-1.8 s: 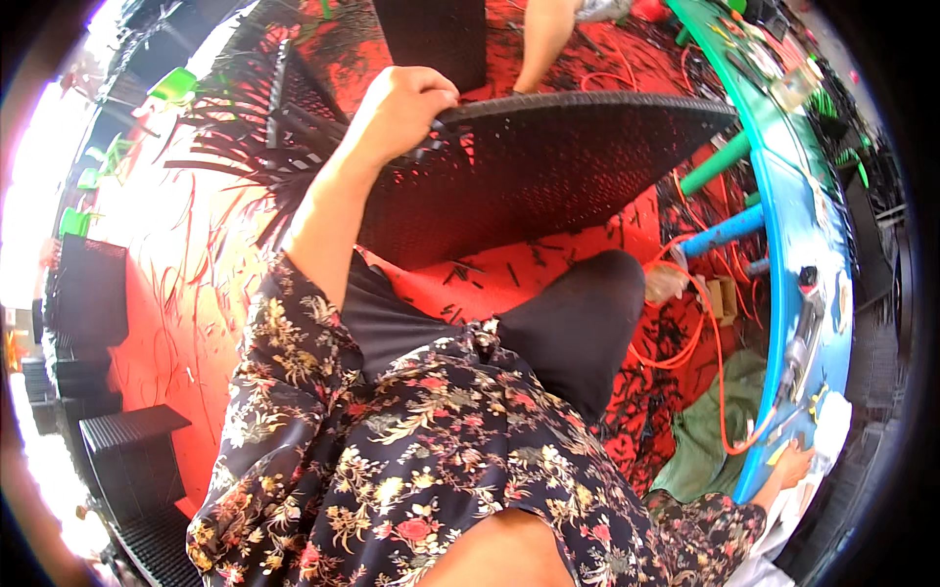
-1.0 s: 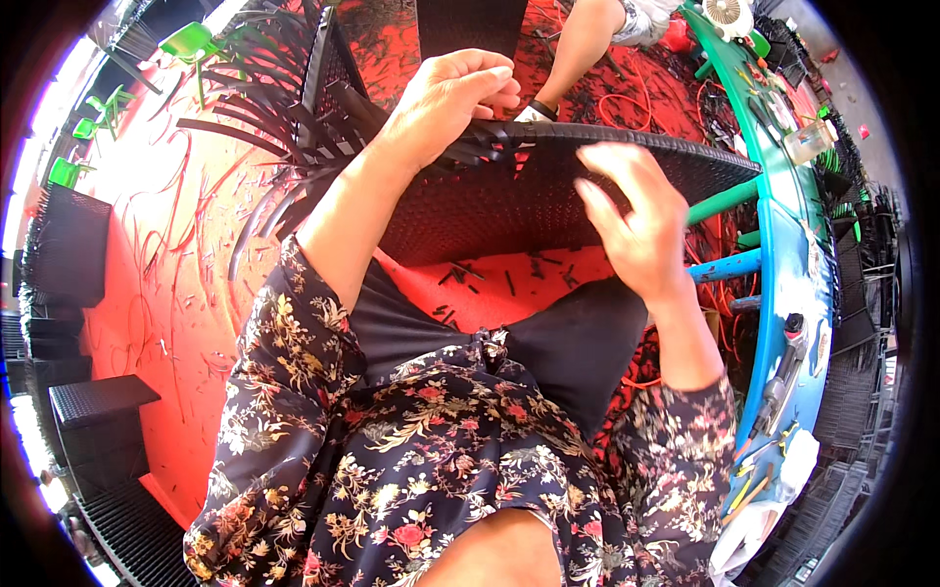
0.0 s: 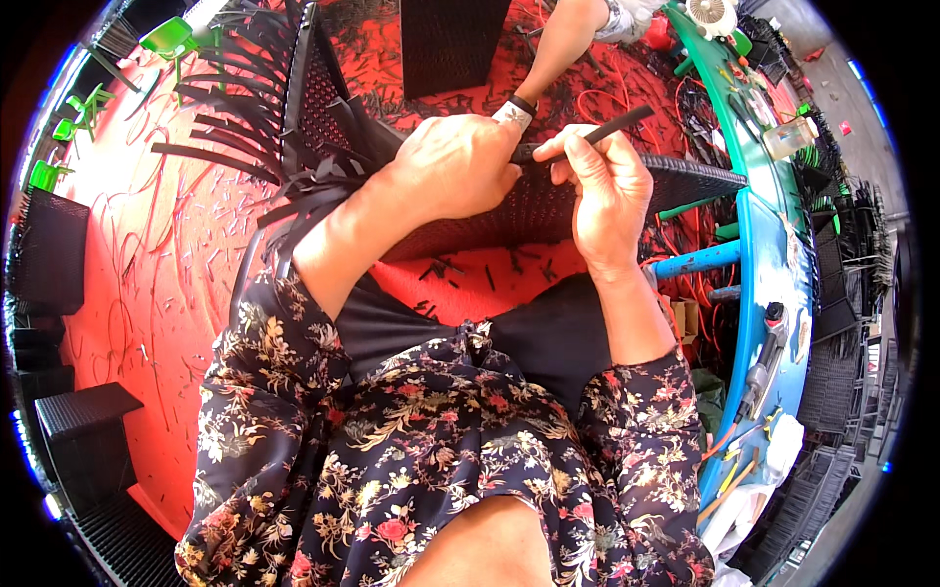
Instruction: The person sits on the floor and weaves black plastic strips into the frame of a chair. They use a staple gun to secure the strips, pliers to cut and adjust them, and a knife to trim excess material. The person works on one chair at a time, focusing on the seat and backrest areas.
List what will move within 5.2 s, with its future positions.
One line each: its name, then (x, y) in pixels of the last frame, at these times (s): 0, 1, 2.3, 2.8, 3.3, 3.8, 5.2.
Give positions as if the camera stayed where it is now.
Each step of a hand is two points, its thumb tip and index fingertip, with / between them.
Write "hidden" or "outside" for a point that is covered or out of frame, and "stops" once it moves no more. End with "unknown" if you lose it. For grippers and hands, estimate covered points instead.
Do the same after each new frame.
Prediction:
black woven chair frame: (455, 205) (433, 275) (399, 239) (396, 241) (394, 267) (399, 262) (416, 212)
black plastic strip: (590, 136) (620, 328) (608, 271) (599, 260) (614, 259) (580, 178) (563, 145)
left hand: (510, 169)/(498, 146) (507, 339)/(521, 288) (506, 241)/(519, 220) (509, 252)/(519, 233) (524, 289)/(526, 266) (536, 281)/(526, 263) (516, 227)/(515, 200)
right hand: (570, 132)/(561, 144) (585, 325)/(607, 296) (556, 269)/(562, 251) (552, 259)/(559, 253) (584, 275)/(585, 280) (562, 196)/(567, 220) (553, 132)/(548, 150)

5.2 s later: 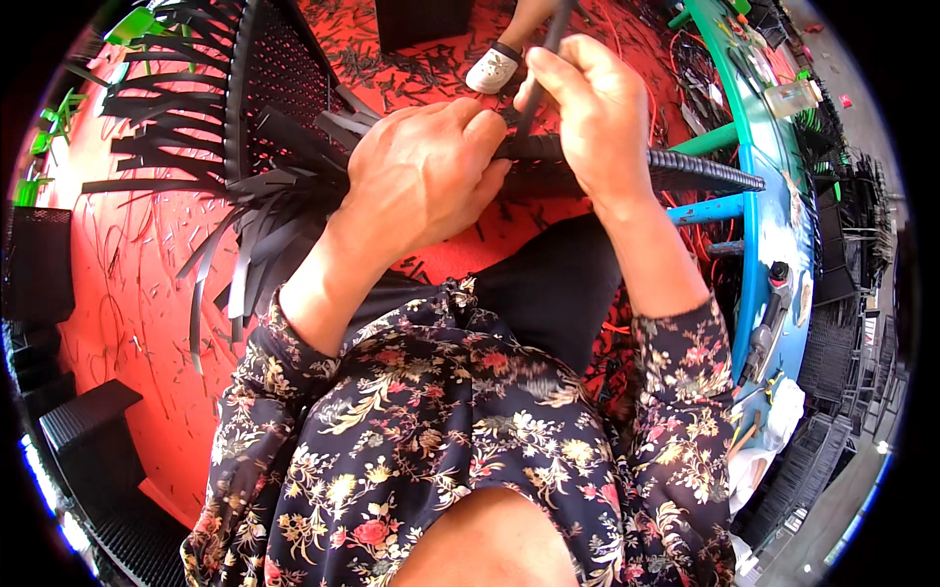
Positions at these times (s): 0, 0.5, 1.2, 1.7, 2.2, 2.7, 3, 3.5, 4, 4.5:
black woven chair frame: (374, 154) (366, 162) (372, 154) (394, 158) (412, 155) (411, 160) (411, 165) (407, 166) (412, 163) (414, 181)
black plastic strip: (543, 66) (586, 74) (461, 57) (485, 69) (492, 80) (499, 79) (502, 82) (505, 85) (497, 81) (497, 127)
left hand: (493, 164)/(490, 132) (503, 159)/(491, 135) (504, 154)/(507, 121) (501, 144)/(515, 116) (481, 131)/(501, 103) (478, 130)/(507, 104) (484, 128)/(509, 105) (483, 130)/(509, 109) (487, 132)/(504, 113) (475, 128)/(495, 103)
right hand: (531, 52)/(526, 73) (564, 96)/(560, 125) (469, 79)/(486, 85) (496, 90)/(464, 51) (504, 74)/(480, 68) (494, 88)/(484, 81) (503, 93)/(497, 90) (511, 105)/(491, 104) (519, 103)/(483, 81) (493, 147)/(505, 141)

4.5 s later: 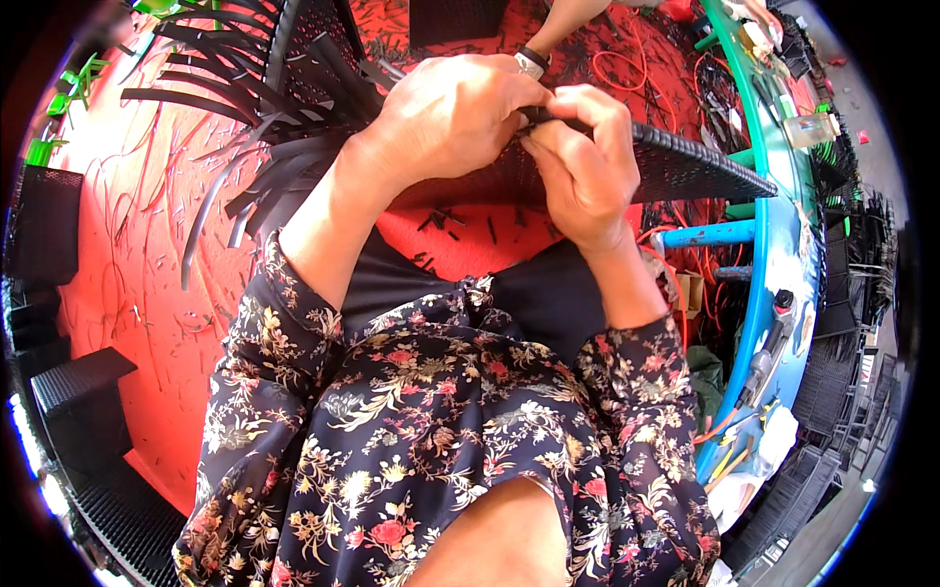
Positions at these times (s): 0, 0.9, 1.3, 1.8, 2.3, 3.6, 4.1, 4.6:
black woven chair frame: (448, 161) (477, 184) (481, 174) (475, 165) (495, 169) (480, 123) (503, 128) (511, 113)
black plastic strip: (535, 117) (571, 116) (572, 94) (559, 143) (567, 74) (546, 46) (474, 14) outside
gray pneumatic staple gun: (774, 338) (774, 338) (774, 338) (774, 338) (774, 338) (774, 338) (774, 338) (789, 311)
left hand: (512, 118)/(534, 96) (537, 122)/(555, 95) (548, 117)/(550, 83) (539, 121)/(542, 91) (550, 98)/(541, 88) (530, 45)/(530, 42) (511, 25)/(485, 14) (412, 14)/(401, 17)
right hand: (530, 137)/(543, 130) (619, 84)/(619, 97) (606, 39)/(597, 46) (576, 151)/(581, 166) (579, 25)/(590, 36) (555, 80)/(569, 32) (595, 109)/(615, 78) (775, 307)/(791, 322)

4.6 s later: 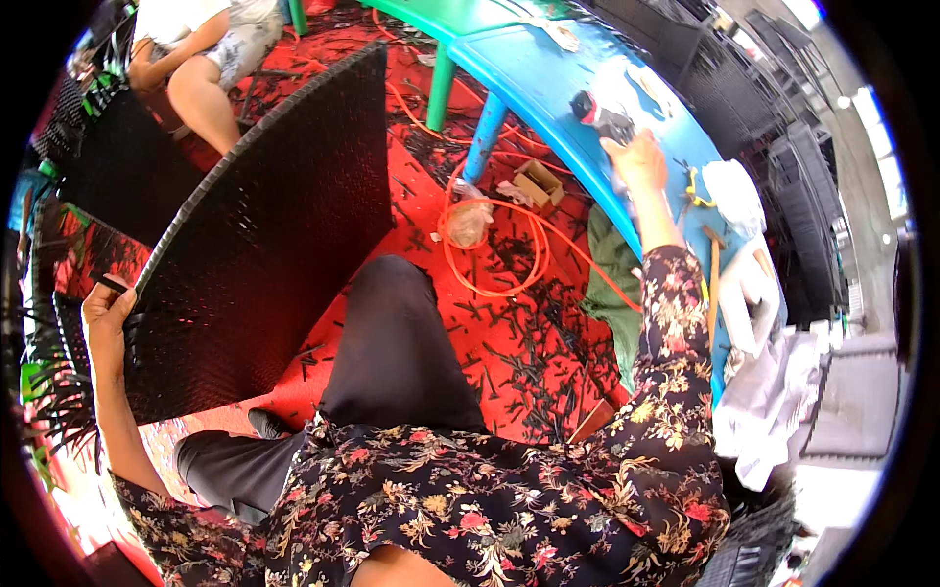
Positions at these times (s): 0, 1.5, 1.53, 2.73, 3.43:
black woven chair frame: (242, 271) (199, 351) (200, 351) (200, 372) (246, 311)
black plastic strip: (113, 285) (146, 238) (146, 238) (133, 250) hidden
gray pneumatic staple gun: (620, 135) (183, 406) (183, 407) (187, 407) (422, 223)
left hand: (129, 290)/(127, 299) (165, 262)/(155, 264) (165, 263)/(156, 263) (154, 266)/(147, 283) (172, 314)/(161, 306)
right hand: (608, 144)/(637, 136) (331, 336)/(228, 313) (330, 337)/(227, 314) (319, 329)/(236, 313) (456, 244)/(476, 169)

